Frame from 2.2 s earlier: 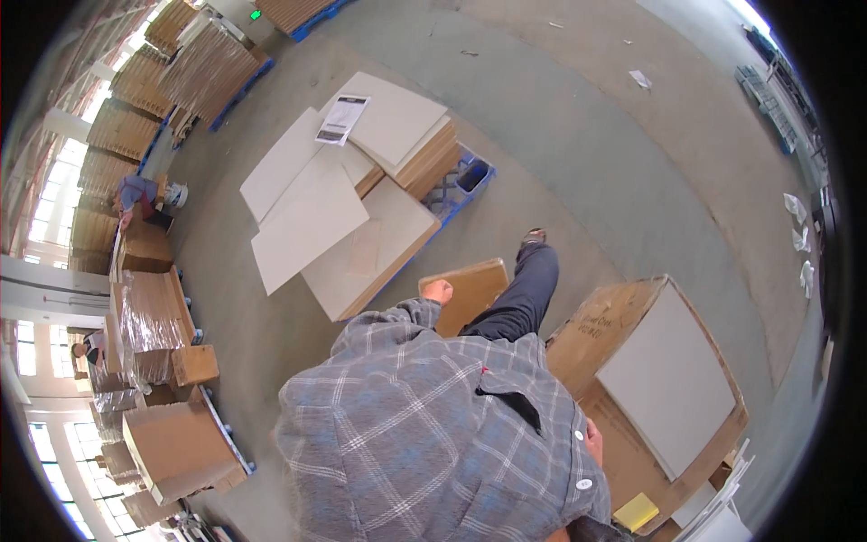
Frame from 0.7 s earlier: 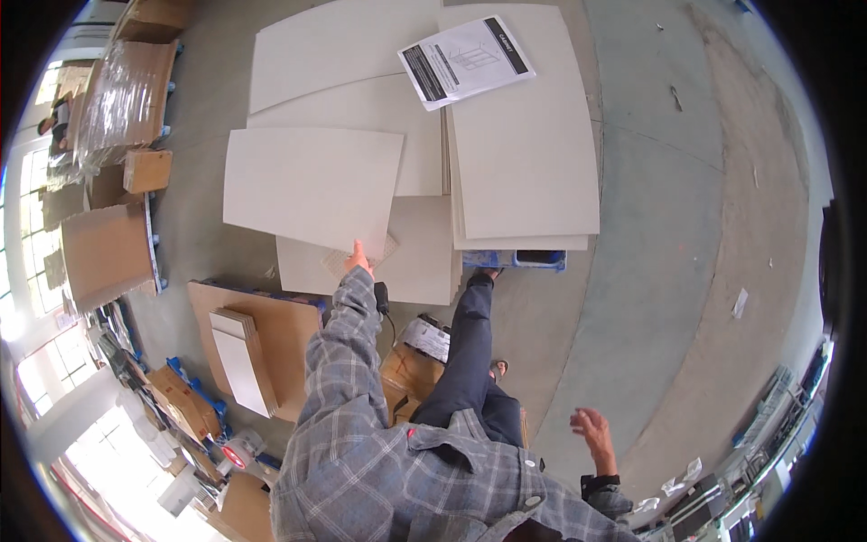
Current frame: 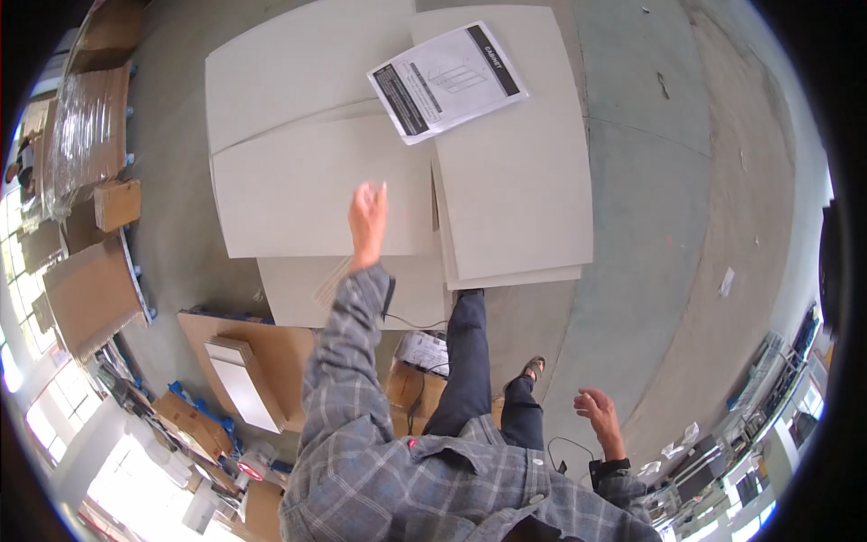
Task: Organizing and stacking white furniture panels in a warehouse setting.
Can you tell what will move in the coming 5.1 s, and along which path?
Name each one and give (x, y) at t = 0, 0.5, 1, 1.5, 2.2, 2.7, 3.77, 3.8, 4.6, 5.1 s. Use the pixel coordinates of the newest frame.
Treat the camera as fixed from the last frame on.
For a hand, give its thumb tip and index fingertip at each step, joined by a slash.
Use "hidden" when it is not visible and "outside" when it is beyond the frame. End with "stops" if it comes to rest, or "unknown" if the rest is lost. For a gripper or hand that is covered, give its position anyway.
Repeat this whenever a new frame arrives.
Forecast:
cabinet instruction manual: (447, 81) (445, 87) (589, 224) (701, 420) (703, 439) (708, 433) (700, 460) (697, 464) (658, 458) (673, 474)
left hand: (385, 190)/(379, 195) (398, 125)/(394, 124) (495, 240)/(492, 232) (663, 390)/(665, 391) (694, 391)/(693, 388) (696, 389)/(693, 385) (715, 368)/(710, 367) (712, 358)/(707, 356) (732, 377)/(729, 375) (715, 385)/(712, 380)
right hand: (587, 396)/(581, 393) (585, 412)/(578, 408) (594, 410)/(586, 402) (670, 466)/(667, 437) (675, 467)/(673, 459) (677, 458)/(675, 451) (676, 467)/(675, 463) (674, 469)/(674, 466) (643, 458)/(643, 454) (662, 474)/(662, 471)

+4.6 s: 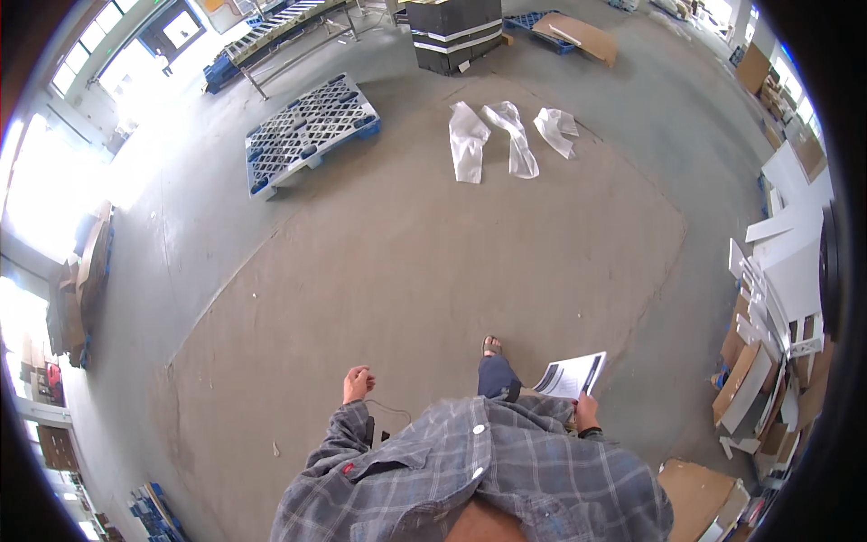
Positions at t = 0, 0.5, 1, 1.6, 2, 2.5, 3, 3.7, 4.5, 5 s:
cabinet instruction manual: (569, 377) (554, 220) (535, 176) (512, 109) (477, 75) outside outside hidden hidden hidden
left hand: (365, 374)/(369, 372) (403, 359)/(404, 360) (371, 176)/(375, 180) (408, 175)/(407, 173) (384, 124)/(386, 129) (373, 91)/(375, 94) (398, 94)/(401, 99) (397, 97)/(401, 100) (382, 82)/(383, 89) outside
right hand: (584, 390)/(580, 394) (574, 244)/(570, 253) (544, 181)/(542, 191) (512, 111)/(514, 118) (496, 76)/(495, 80) outside (444, 1)/(443, 5) (431, 67)/(433, 71) (352, 112)/(355, 116) (314, 157)/(317, 159)

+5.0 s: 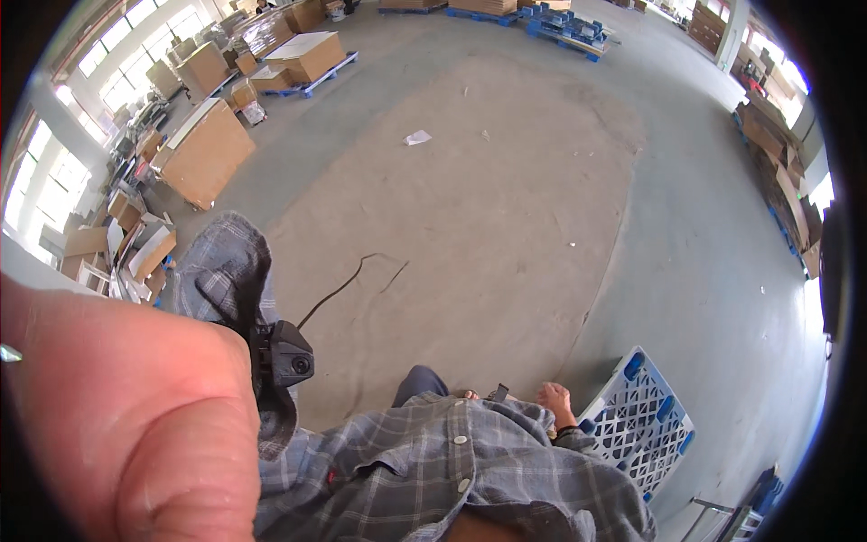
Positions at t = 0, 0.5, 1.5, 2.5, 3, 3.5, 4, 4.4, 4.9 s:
left hand: (194, 468)/(81, 304) (212, 110)/(201, 48) outside outside (316, 34)/(312, 35) (321, 68)/(322, 71) (310, 79)/(306, 82) (311, 80)/(305, 84) (317, 81)/(315, 86)
right hand: (543, 390)/(540, 391) (521, 344)/(519, 339) (485, 185)/(484, 189) (433, 131)/(432, 136) (436, 102)/(435, 105) (420, 73)/(421, 78) (393, 51)/(396, 57) (386, 45)/(389, 50) (381, 44)/(384, 48)

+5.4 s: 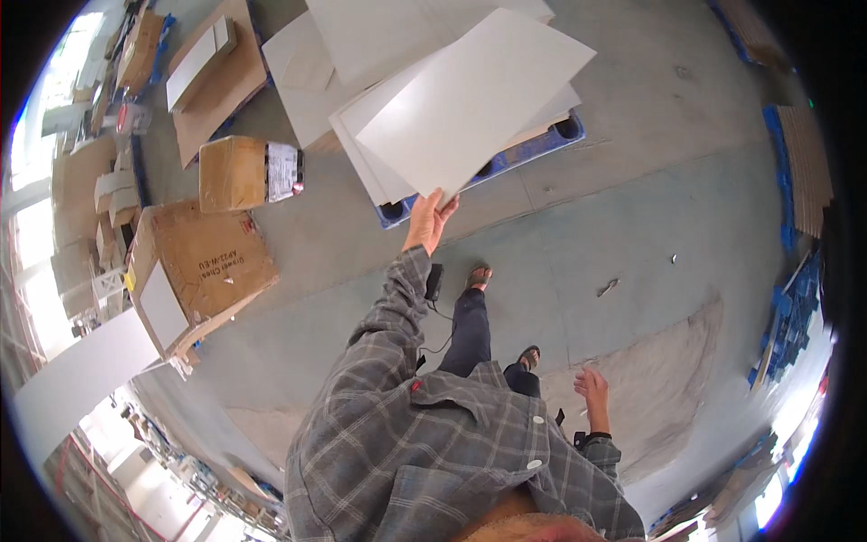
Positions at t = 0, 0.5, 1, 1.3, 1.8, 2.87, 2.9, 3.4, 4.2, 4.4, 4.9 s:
white furniture panel: (471, 103) (709, 167) (809, 290) (818, 285) (819, 306) hidden hidden hidden hidden hidden hidden
left hand: (437, 191)/(438, 188) (610, 225)/(612, 223) (720, 267)/(711, 262) (729, 190)/(722, 188) (797, 225)/(793, 224) unknown
right hand: (588, 370)/(583, 367) (625, 337)/(617, 334) (758, 313)/(755, 303) (784, 325)/(785, 313) (782, 331)/(781, 322) (824, 287)/(822, 284) unknown

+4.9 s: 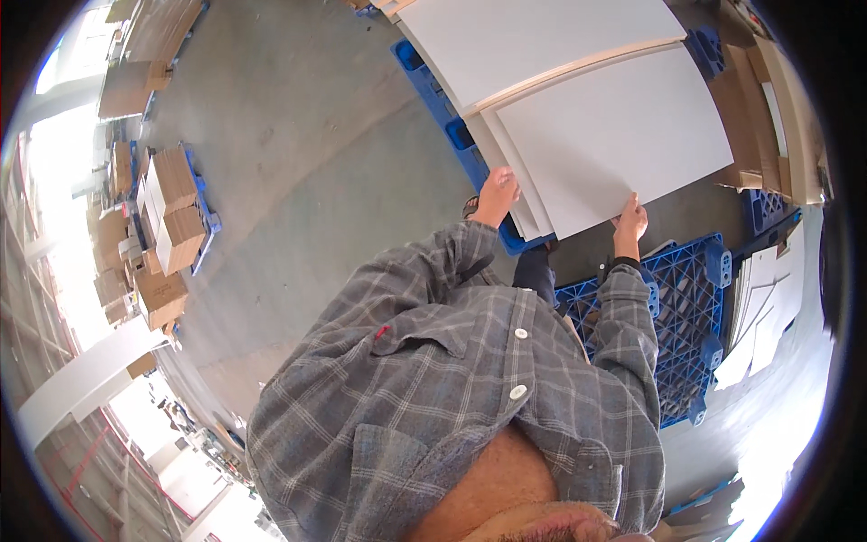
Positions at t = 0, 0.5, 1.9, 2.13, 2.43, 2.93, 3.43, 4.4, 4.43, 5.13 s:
white furniture panel: (610, 135) (618, 133) (626, 137) (654, 144) (648, 146) (296, 122) (235, 165) (212, 195) (209, 199) (204, 251)
left hand: (516, 181)/(512, 171) (495, 204)/(494, 195) (427, 258)/(426, 250) (416, 252)/(419, 244) (403, 261)/(406, 262) (312, 213)/(321, 202) (246, 220)/(260, 206) (241, 243)/(255, 233) (239, 242)/(254, 235) (234, 275)/(243, 263)
right hand: (635, 194)/(625, 204) (629, 193)/(624, 199) (652, 190)/(648, 187) (689, 197)/(686, 191) (696, 239)/(690, 221) (366, 143)/(361, 132) (277, 154)/(283, 153) (240, 161)/(245, 161) (232, 162)/(237, 161) (199, 193)/(205, 193)

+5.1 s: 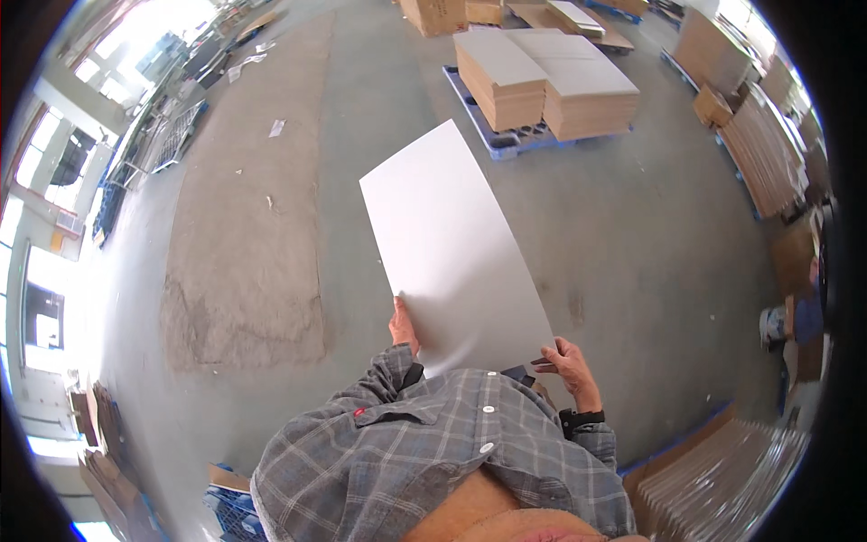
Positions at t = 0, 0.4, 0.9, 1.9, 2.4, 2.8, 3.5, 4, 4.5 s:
white furniture panel: (454, 255) (428, 146) (414, 87) (486, 77) (490, 76) (490, 79) (486, 76) (472, 76) (467, 80)
bundle of white panels: (499, 57) (499, 57) (499, 57) (499, 57) (499, 57) (499, 57) (492, 53) (480, 55) (476, 59)
left hand: (394, 298)/(412, 305) (388, 206)/(404, 214) (335, 103)/(344, 106) (433, 55)/(433, 61) (465, 44)/(457, 46) (467, 50)/(461, 55) stops
right hand: (547, 349)/(540, 346) (519, 212)/(514, 213) (501, 103)/(499, 106) (541, 105)/(548, 120) (537, 117)/(548, 130) (530, 111)/(535, 127) (521, 102)/(520, 116) (486, 114)/(485, 126) (477, 118)/(471, 130)

